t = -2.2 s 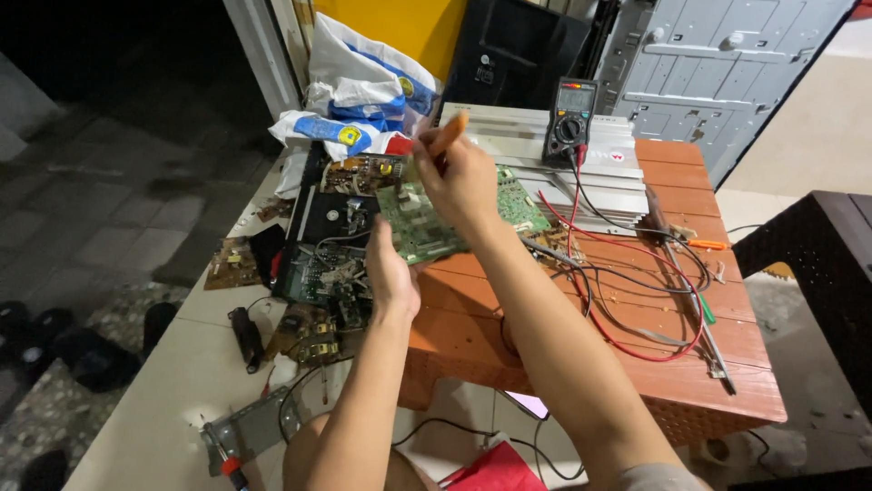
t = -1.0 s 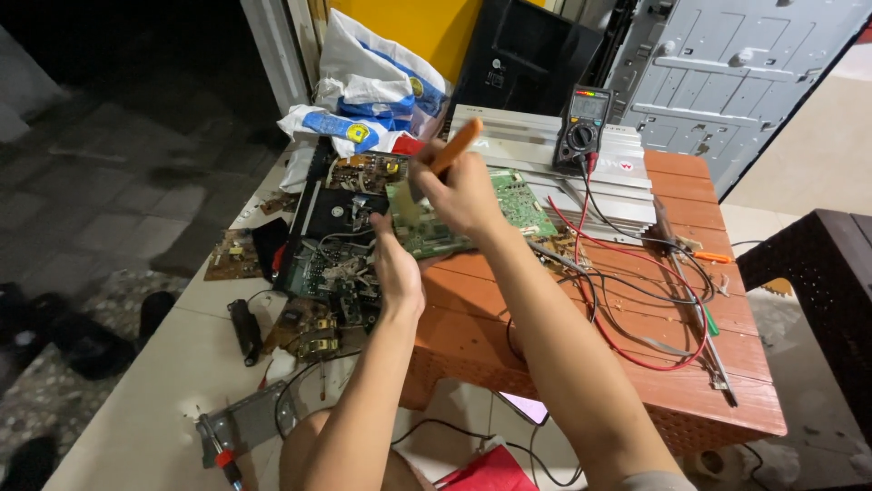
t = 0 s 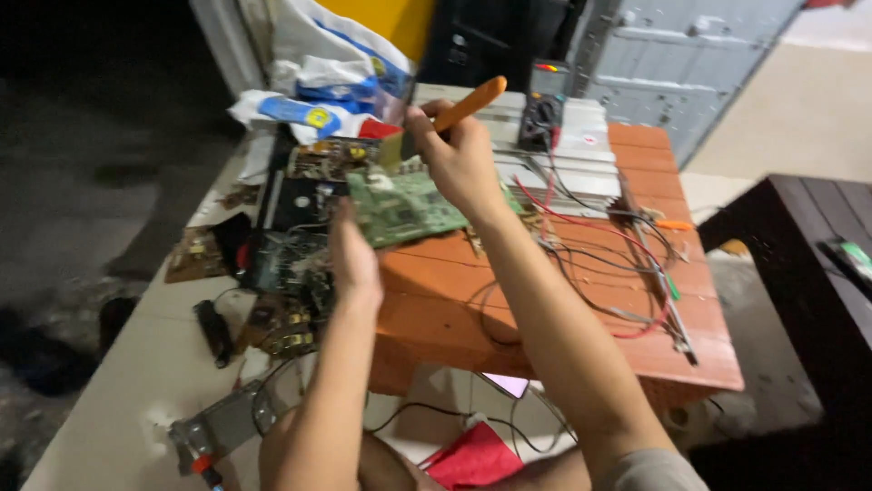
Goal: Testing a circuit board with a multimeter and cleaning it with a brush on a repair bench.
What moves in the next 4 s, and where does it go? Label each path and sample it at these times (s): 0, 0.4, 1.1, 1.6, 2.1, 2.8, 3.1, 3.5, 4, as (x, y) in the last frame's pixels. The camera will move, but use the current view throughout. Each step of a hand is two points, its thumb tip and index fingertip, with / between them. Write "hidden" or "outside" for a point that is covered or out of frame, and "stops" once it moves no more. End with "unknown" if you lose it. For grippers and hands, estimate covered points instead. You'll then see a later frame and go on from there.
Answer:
green circuit board: (420, 205) (428, 198) (428, 198) (428, 198) (408, 201) stops
orange-handled brush: (443, 120) (818, 303) (793, 358) (699, 231) (421, 151) (426, 142) (437, 133) (442, 138) (452, 138)
low orange plastic table: (552, 270) (538, 258) (535, 265) (551, 267) stops
left hand: (342, 193)/(352, 187) (342, 259)/(355, 247) (365, 270)/(377, 263) (353, 204)/(356, 202) (370, 209)/(360, 197) (381, 217)/(339, 194) (375, 217)/(336, 187) stops
right hand: (416, 117)/(411, 119) (791, 281)/(815, 254) (786, 340)/(797, 315) (650, 207)/(649, 171) (399, 169)/(392, 152) (420, 161)/(425, 158) (423, 140)/(440, 148) (427, 148)/(434, 142) (434, 140)/(436, 146)

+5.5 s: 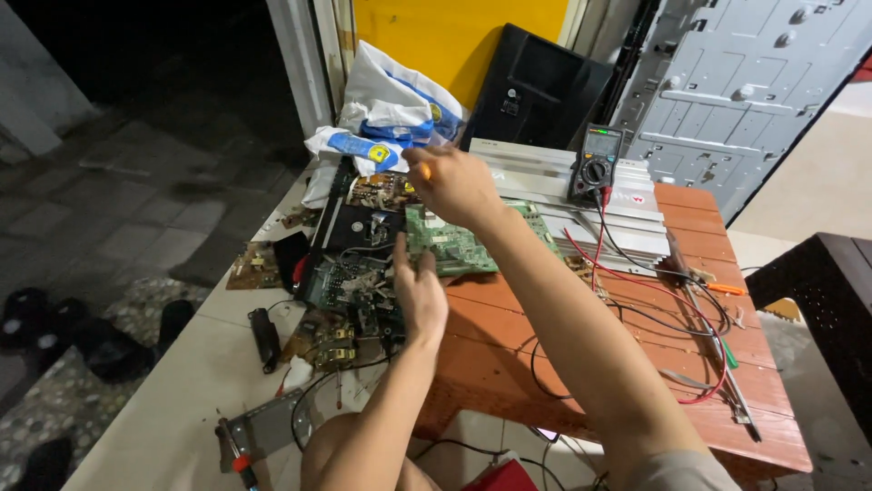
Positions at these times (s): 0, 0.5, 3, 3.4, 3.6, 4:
green circuit board: (470, 243) (456, 239) (495, 234) (495, 234) (495, 234) (478, 236)
orange-handled brush: (424, 173) (461, 204) (540, 231) (592, 229) (592, 222) (596, 215)
left hand: (424, 254)/(399, 234) (394, 241)/(410, 228) unknown
right hand: (413, 171)/(413, 170) (455, 225)/(474, 228) (518, 231)/(517, 213) (567, 222)/(565, 199) (570, 216)/(569, 198) (575, 213)/(568, 207)

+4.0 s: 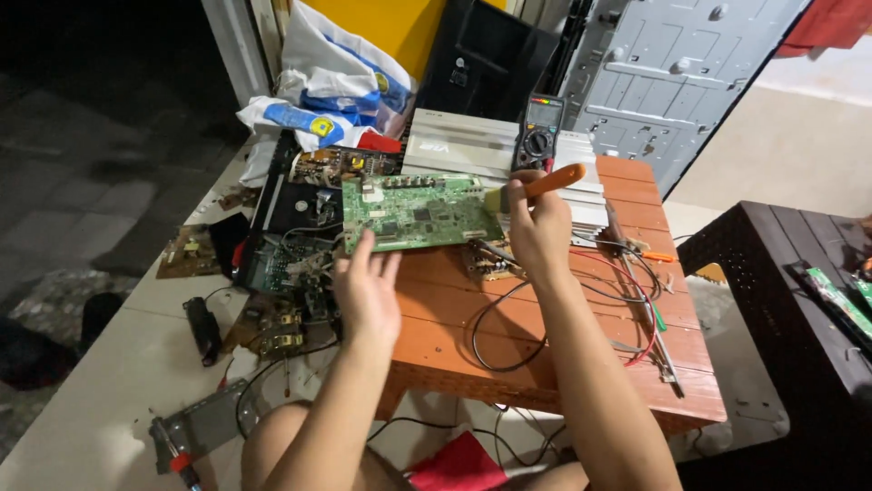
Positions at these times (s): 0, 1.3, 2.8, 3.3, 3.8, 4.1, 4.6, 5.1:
green circuit board: (420, 213) (432, 111) (425, 130) (435, 141) (445, 181) (453, 187) (453, 186) (433, 146)
orange-handled brush: (535, 188) (494, 196) (483, 184) (533, 176) (557, 159) (538, 169) (502, 190) (460, 211)
left hand: (367, 229)/(348, 239) (439, 134)/(426, 117) (440, 167)/(433, 168) (448, 167)/(432, 161) (435, 161)/(424, 172) (440, 167)/(426, 182) (434, 163)/(434, 173) (402, 150)/(407, 163)
right hand: (515, 186)/(509, 180) (469, 200)/(467, 177) (471, 203)/(484, 217) (507, 170)/(508, 149) (534, 158)/(527, 159) (520, 173)/(517, 173) (471, 178)/(472, 156) (444, 224)/(445, 220)

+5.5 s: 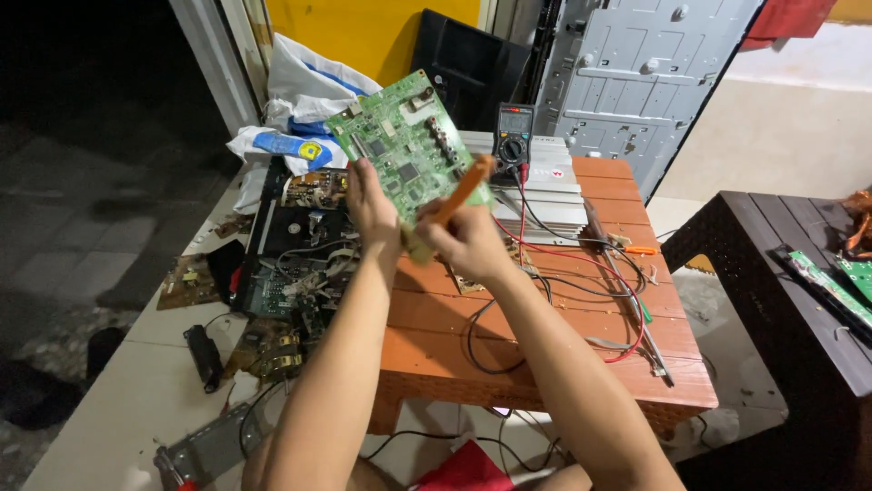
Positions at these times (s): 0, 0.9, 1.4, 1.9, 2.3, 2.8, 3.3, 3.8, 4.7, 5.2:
green circuit board: (411, 157) (411, 144) (441, 175) (459, 180) (459, 179) (450, 159) (429, 150) (446, 143) (434, 151) (455, 159)
orange-handled brush: (447, 210) (533, 181) (463, 136) (449, 85) (478, 68) (510, 107) (479, 143) (456, 144) (453, 171) (449, 161)
left hand: (364, 160)/(368, 154) (369, 161)/(378, 156) (406, 154)/(406, 152) (411, 152)/(421, 147) (415, 156)/(431, 151) (405, 156)/(405, 147) (390, 154)/(399, 152) (391, 132)/(408, 142) (369, 139)/(402, 151) (408, 144)/(408, 157)
right hand: (426, 224)/(422, 220) (502, 169)/(505, 151) (431, 130)/(434, 112) (416, 93)/(420, 77) (435, 92)/(433, 71) (482, 96)/(484, 83) (444, 152)/(446, 137) (422, 169)/(420, 156) (419, 175)/(421, 163) (419, 173)/(427, 169)

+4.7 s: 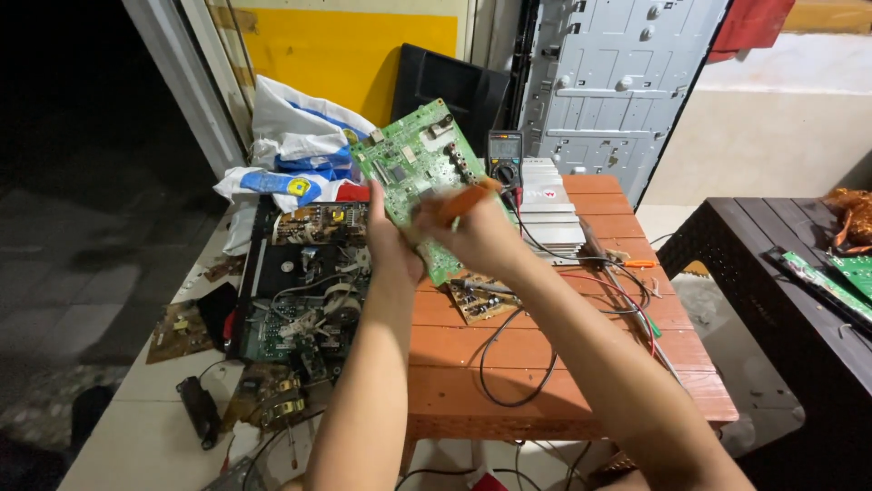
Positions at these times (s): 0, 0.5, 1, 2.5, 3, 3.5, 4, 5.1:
green circuit board: (429, 188) (450, 194) (459, 210) (473, 217) (464, 209) (459, 208) (451, 209) (464, 218)
orange-handled brush: (452, 209) (447, 199) (598, 145) (455, 214) (505, 187) (515, 203) (519, 235) (576, 216)
left hand: (365, 182)/(396, 190) (403, 184)/(403, 195) (421, 188)/(414, 181) (446, 204)/(450, 193) (434, 189)/(438, 192) (423, 188)/(432, 202) (417, 183)/(423, 198) (422, 190)/(432, 199)
right hand: (419, 215)/(420, 203) (418, 213)/(426, 208) (544, 141)/(541, 143) (438, 201)/(435, 191) (465, 203)/(467, 198) (487, 206)/(485, 199) (488, 246)/(490, 249) (538, 219)/(521, 224)

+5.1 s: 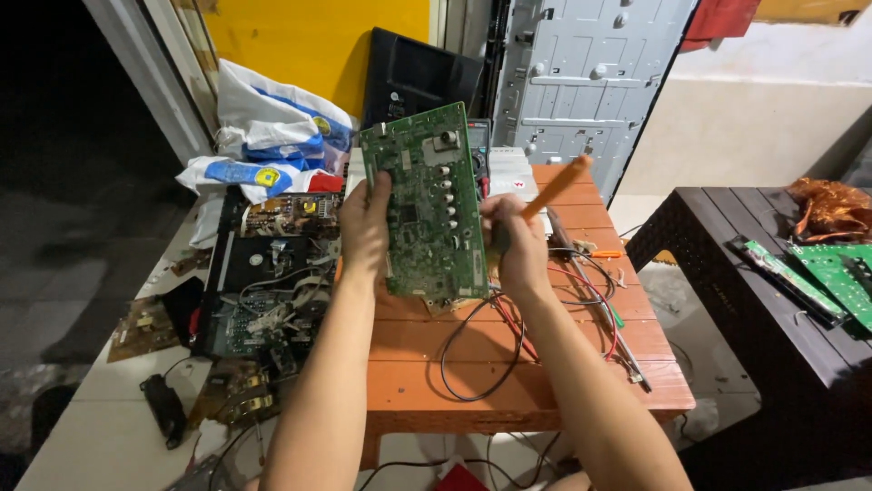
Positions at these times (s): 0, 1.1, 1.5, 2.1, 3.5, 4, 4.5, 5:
green circuit board: (426, 205) (456, 160) (437, 150) (434, 152) stops
orange-handled brush: (538, 202) (548, 210) (539, 218) (495, 228) (506, 229) (503, 229) (501, 230) (492, 230)
left hand: (383, 177)/(394, 186) (413, 185)/(417, 190) (387, 183)/(388, 190) (400, 177)/(403, 201) (391, 179)/(395, 194) (392, 180)/(396, 194) (394, 178)/(400, 196) (398, 176)/(402, 197)
right hand: (501, 205)/(484, 210) (551, 193)/(520, 195) (524, 195)/(514, 187) (467, 212)/(473, 196) (476, 213)/(479, 199) (474, 214)/(477, 201) (471, 214)/(476, 199) (465, 216)/(470, 201)

